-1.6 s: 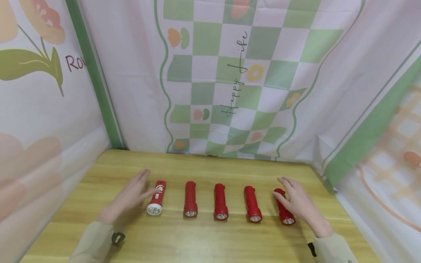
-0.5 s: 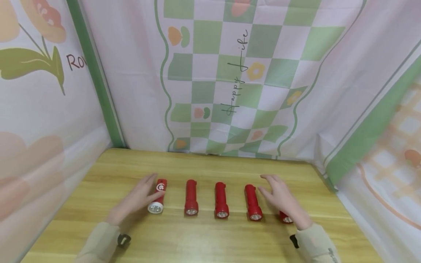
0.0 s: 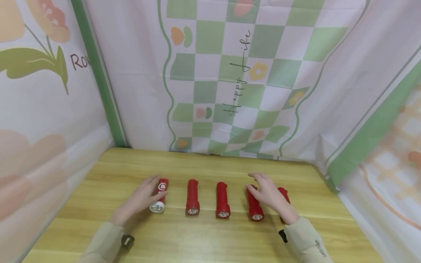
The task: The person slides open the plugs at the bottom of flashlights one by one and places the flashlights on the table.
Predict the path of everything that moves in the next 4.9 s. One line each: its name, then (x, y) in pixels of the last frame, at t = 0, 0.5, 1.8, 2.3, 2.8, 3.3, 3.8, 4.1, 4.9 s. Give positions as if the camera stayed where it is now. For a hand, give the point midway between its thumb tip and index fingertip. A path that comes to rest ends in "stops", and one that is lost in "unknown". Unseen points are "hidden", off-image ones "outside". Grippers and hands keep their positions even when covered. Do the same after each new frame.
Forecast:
right hand: (256, 180) (247, 180) (221, 179) (207, 180) (199, 182) (190, 184) (182, 186) (176, 189) (169, 194)

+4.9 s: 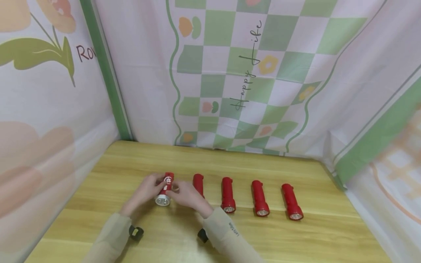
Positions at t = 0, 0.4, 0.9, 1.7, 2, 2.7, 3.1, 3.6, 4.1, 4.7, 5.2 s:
red flashlight with white rim and logo: (166, 189) (166, 189) (165, 189) (169, 174) (172, 172) (177, 170) (181, 172) (187, 177) (192, 180) (198, 183) (201, 185)
left hand: (177, 180) (176, 180) (177, 180) (175, 165) (178, 164) (182, 164) (185, 165) (191, 169) (196, 171) (202, 175) (204, 175)
right hand: (175, 189) (174, 191) (174, 193) (179, 176) (181, 174) (186, 170) (191, 171) (197, 174) (201, 177) (208, 180) (211, 182)

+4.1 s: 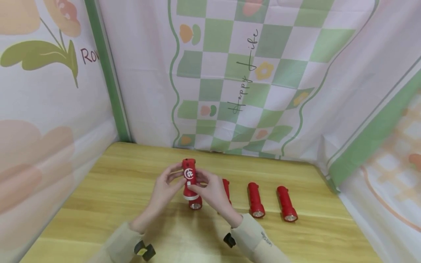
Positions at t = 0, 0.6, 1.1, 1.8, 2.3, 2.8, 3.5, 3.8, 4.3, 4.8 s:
red flashlight with white rim and logo: (190, 180) (196, 182) (199, 185) (201, 186) (202, 187) (203, 189) stops
left hand: (194, 172) (200, 175) (202, 176) (203, 177) stops
right hand: (199, 177) (206, 180) (208, 182) (209, 181) (211, 182) (211, 185) stops

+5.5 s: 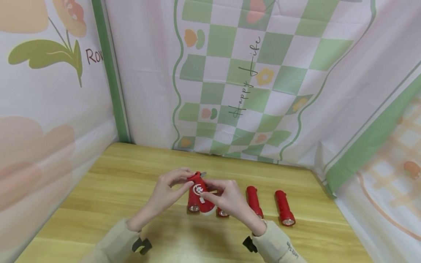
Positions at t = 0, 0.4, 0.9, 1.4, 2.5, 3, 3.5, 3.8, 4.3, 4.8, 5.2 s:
red flashlight with white rim and logo: (202, 194) (200, 193) (198, 193) (194, 194) (183, 190) (178, 188) (174, 187) (172, 187) (169, 186) (169, 188) (168, 189)
left hand: (202, 180) (201, 178) (200, 177) (198, 177) (190, 172) (185, 170) (182, 170) (181, 170) (179, 171) stops
right hand: (208, 188) (207, 188) (205, 188) (201, 189) (192, 186) (187, 185) (184, 185) (183, 185) (181, 187) (179, 189) (177, 192)

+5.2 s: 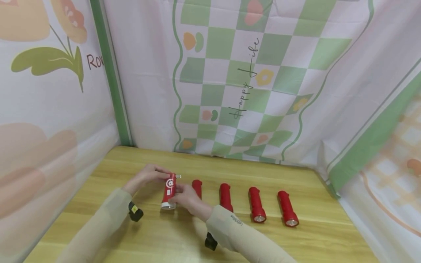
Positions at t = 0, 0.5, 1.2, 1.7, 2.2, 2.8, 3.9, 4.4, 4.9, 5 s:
left hand: (179, 175) (179, 177) (180, 178) (180, 178) (179, 179) (178, 179) (188, 169) (198, 176) (203, 180) (204, 181)
right hand: (179, 194) (177, 196) (177, 196) (177, 195) (174, 195) (176, 195) (200, 186) (207, 186) (210, 190) (211, 191)

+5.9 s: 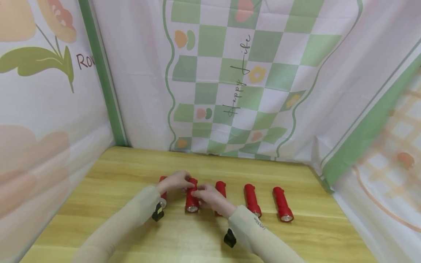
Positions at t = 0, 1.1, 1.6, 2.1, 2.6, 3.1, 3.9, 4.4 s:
plain red flashlight: (192, 195) (191, 190) (195, 185) (198, 182) stops
left hand: (201, 184) (202, 177) (204, 171) (207, 167) (208, 167) (208, 166) (207, 169) (205, 171)
right hand: (202, 191) (204, 186) (207, 182) (210, 178) (211, 176) (210, 175) (210, 177) (208, 178)

